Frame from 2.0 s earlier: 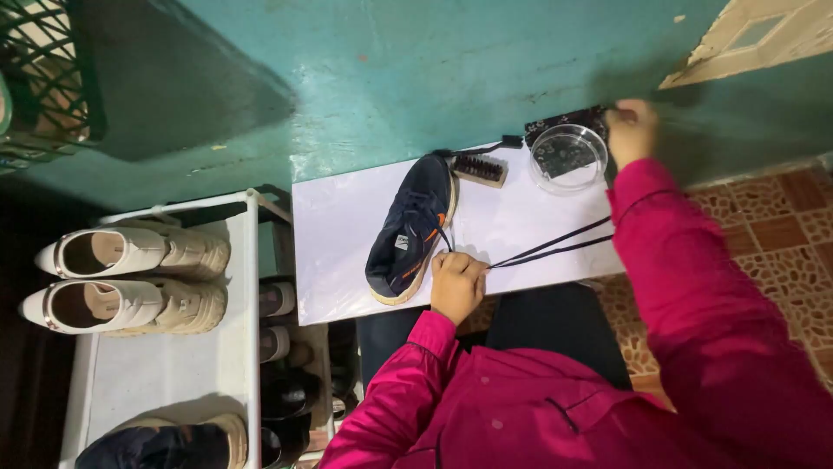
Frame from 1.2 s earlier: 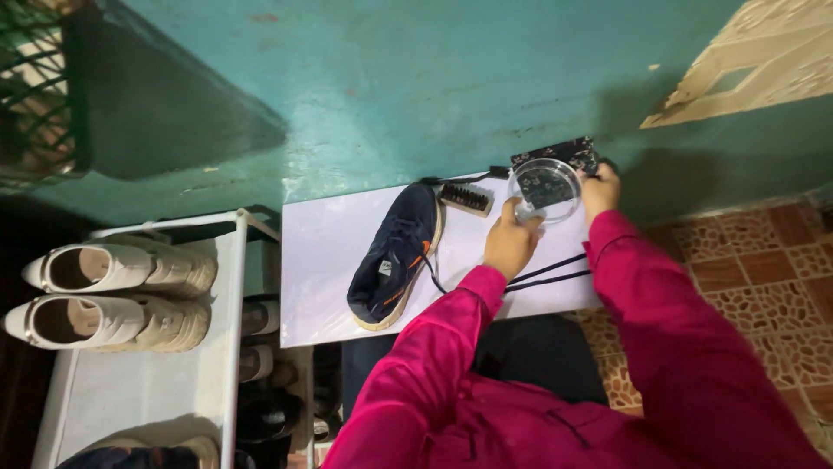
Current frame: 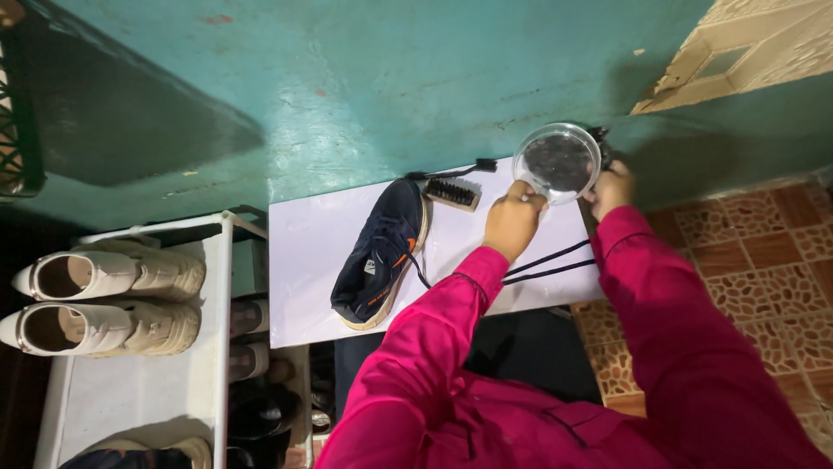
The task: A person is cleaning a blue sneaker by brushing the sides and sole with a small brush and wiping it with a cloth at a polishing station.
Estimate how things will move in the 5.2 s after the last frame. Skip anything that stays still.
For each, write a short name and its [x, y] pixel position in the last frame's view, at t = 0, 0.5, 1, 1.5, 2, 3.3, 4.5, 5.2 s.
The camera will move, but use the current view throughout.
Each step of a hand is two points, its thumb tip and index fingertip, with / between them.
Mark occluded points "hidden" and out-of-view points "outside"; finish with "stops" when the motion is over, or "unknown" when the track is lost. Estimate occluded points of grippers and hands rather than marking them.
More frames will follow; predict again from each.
dark floral cloth: [575, 159] [678, 173] [701, 263] [638, 253] [444, 276] [546, 250] [476, 271] [609, 256]
clear round plastic container: [557, 163] [550, 175] [546, 177] [540, 188] stops
left hand: [544, 205]/[543, 203] [533, 212]/[533, 210] [535, 213]/[539, 193] [411, 303]/[417, 303] [406, 332]/[415, 322] [423, 294]/[430, 286] [425, 299]/[412, 293] [424, 300]/[414, 289]
right hand: [589, 162]/[592, 161] [702, 167]/[695, 158] [730, 261]/[726, 237] [644, 279]/[643, 256] [417, 319]/[432, 308] [540, 257]/[547, 247] [460, 286]/[456, 282] [615, 257]/[604, 260]

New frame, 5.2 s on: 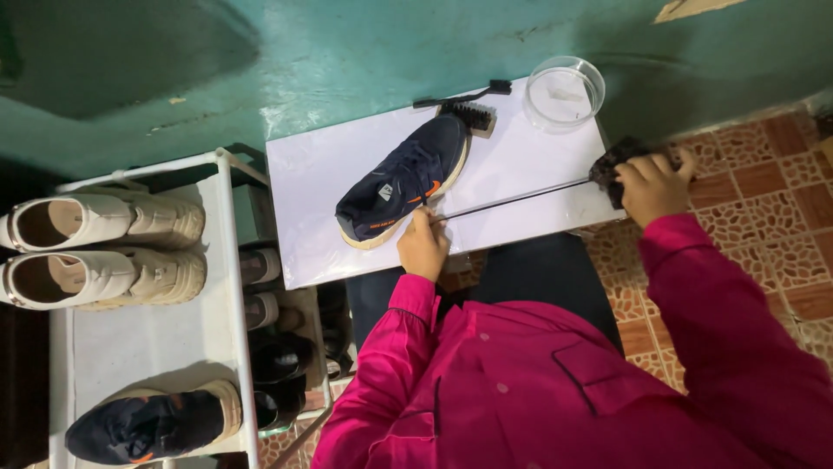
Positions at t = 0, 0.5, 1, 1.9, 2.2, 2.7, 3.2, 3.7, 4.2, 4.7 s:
navy sneaker with orange logo: [405, 180] [404, 183] [401, 182] [398, 182] [396, 184] [393, 184] [388, 185] [390, 185] [399, 179] [398, 180]
dark floral cloth: [621, 169] [684, 200] [571, 165] [590, 174] [690, 188] [509, 178] [439, 202] [422, 197] [427, 204] [424, 209]
left hand: [438, 225]/[429, 214] [432, 226]/[426, 215] [440, 221]/[425, 204] [424, 224]/[414, 210] [431, 234]/[439, 211] [477, 251]/[483, 240] [475, 251]/[480, 245] [474, 255]/[478, 254] [392, 196]/[398, 185] [395, 218]/[381, 168]
right hand: [628, 168]/[618, 171] [686, 193]/[700, 183] [575, 156]/[586, 155] [586, 185]/[596, 179] [685, 175]/[695, 186] [517, 164]/[522, 177] [438, 173]/[428, 195] [416, 165]/[408, 186] [407, 174]/[408, 182] [408, 174]/[407, 182]

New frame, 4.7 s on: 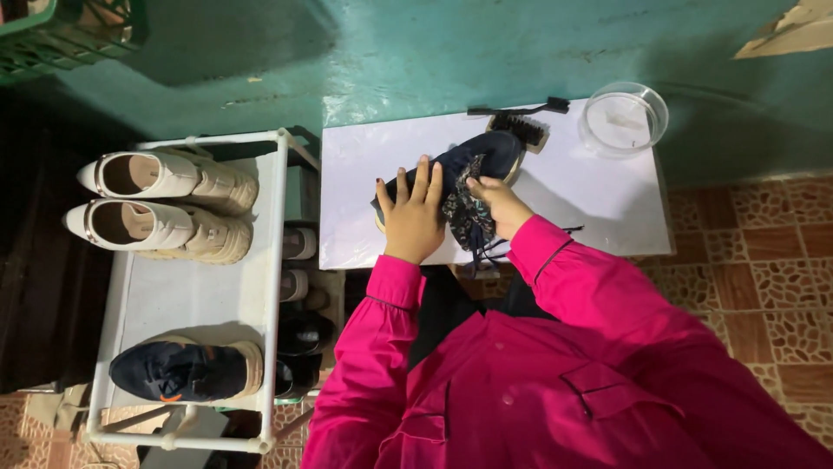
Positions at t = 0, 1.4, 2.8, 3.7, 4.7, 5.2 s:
dark floral cloth: [469, 211] [671, 290] hidden [465, 147] [468, 177] [502, 159]
left hand: [440, 216]/[435, 164] [440, 201]/[434, 166] [407, 179]/[403, 159] [388, 164]/[380, 150] stops
right hand: [458, 175]/[456, 182] [653, 266]/[656, 288] unknown

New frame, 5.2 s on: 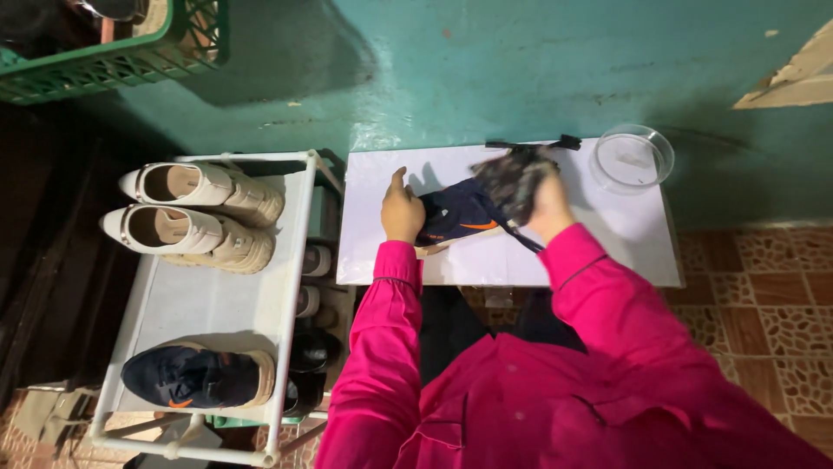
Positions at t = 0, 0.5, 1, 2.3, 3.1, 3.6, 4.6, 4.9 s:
dark floral cloth: [514, 182] [475, 200] [470, 201] [470, 204] [480, 200] [480, 201] [597, 162] [514, 221]
left hand: [406, 188]/[403, 170] [406, 190]/[403, 170] [406, 191]/[406, 174] [407, 193]/[409, 179] [404, 195]/[406, 178] [404, 198]/[409, 179] [411, 194]/[418, 180] [414, 192]/[423, 181]
right hand: [528, 145]/[517, 175] [438, 222]/[438, 180] [437, 225]/[439, 182] [543, 234]/[534, 184] [441, 214]/[437, 190] [436, 212]/[441, 184] [615, 122]/[605, 125] [492, 199]/[502, 187]

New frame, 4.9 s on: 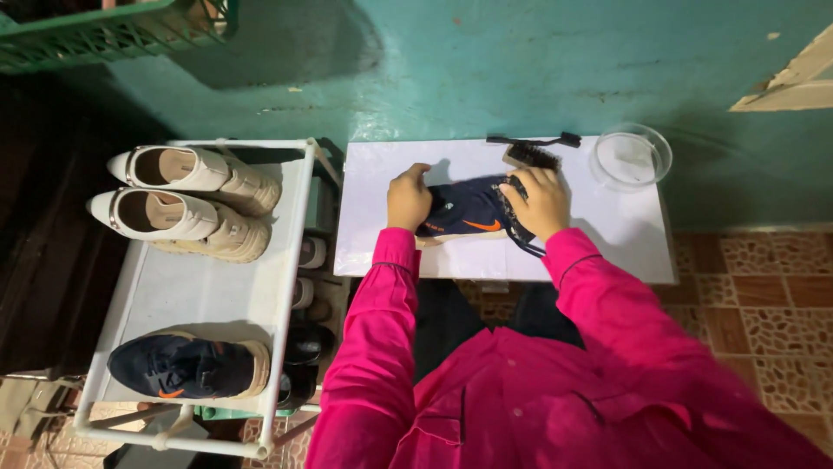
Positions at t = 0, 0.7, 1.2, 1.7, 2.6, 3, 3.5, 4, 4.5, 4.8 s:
dark floral cloth: [519, 208] [574, 180] [530, 203] [547, 200] [553, 165] [515, 205] [507, 178] [493, 181] [453, 204] [450, 201]
left hand: [419, 178]/[428, 166] [421, 175]/[433, 163] [421, 172]/[434, 160] [419, 174]/[431, 161] [420, 173]/[432, 160] [417, 171]/[431, 159] [420, 178]/[430, 156] [421, 170]/[428, 152] [413, 174]/[403, 134] [412, 172]/[404, 134]
right hand: [498, 185]/[508, 174] [588, 136]/[581, 141] [494, 185]/[517, 193] [541, 173]/[542, 165] [547, 145]/[553, 149] [501, 198]/[508, 186] [500, 163]/[513, 156] [486, 162]/[498, 172] [439, 204]/[447, 182] [440, 197]/[450, 185]

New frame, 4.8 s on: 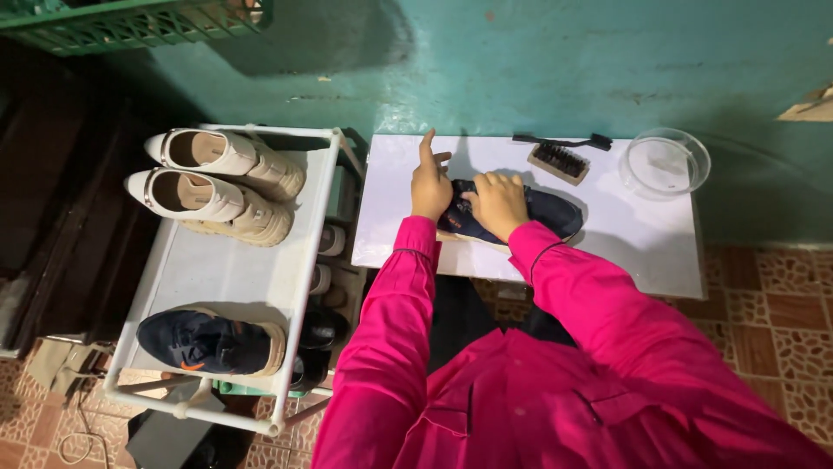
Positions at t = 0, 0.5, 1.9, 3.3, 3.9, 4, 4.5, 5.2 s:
navy sneaker with orange logo: [508, 212] [504, 217] [475, 202] [488, 215] [494, 219] [494, 219] [491, 216] [498, 199]
dark floral cloth: [474, 202] [537, 154] [572, 186] [569, 183] [549, 185] [547, 188] [549, 199] [494, 218]
left hand: [437, 171]/[431, 131] [437, 173]/[445, 147] [432, 215]/[436, 201] [436, 195]/[443, 179] [436, 191]/[446, 182] [436, 190]/[444, 182] [444, 196]/[440, 183] [433, 174]/[438, 164]
right hand: [464, 197]/[475, 185] [538, 133]/[547, 142] [589, 164]/[587, 160] [577, 171]/[575, 183] [552, 175]/[564, 187] [555, 171]/[566, 182] [560, 179]/[569, 171] [475, 221]/[474, 219]

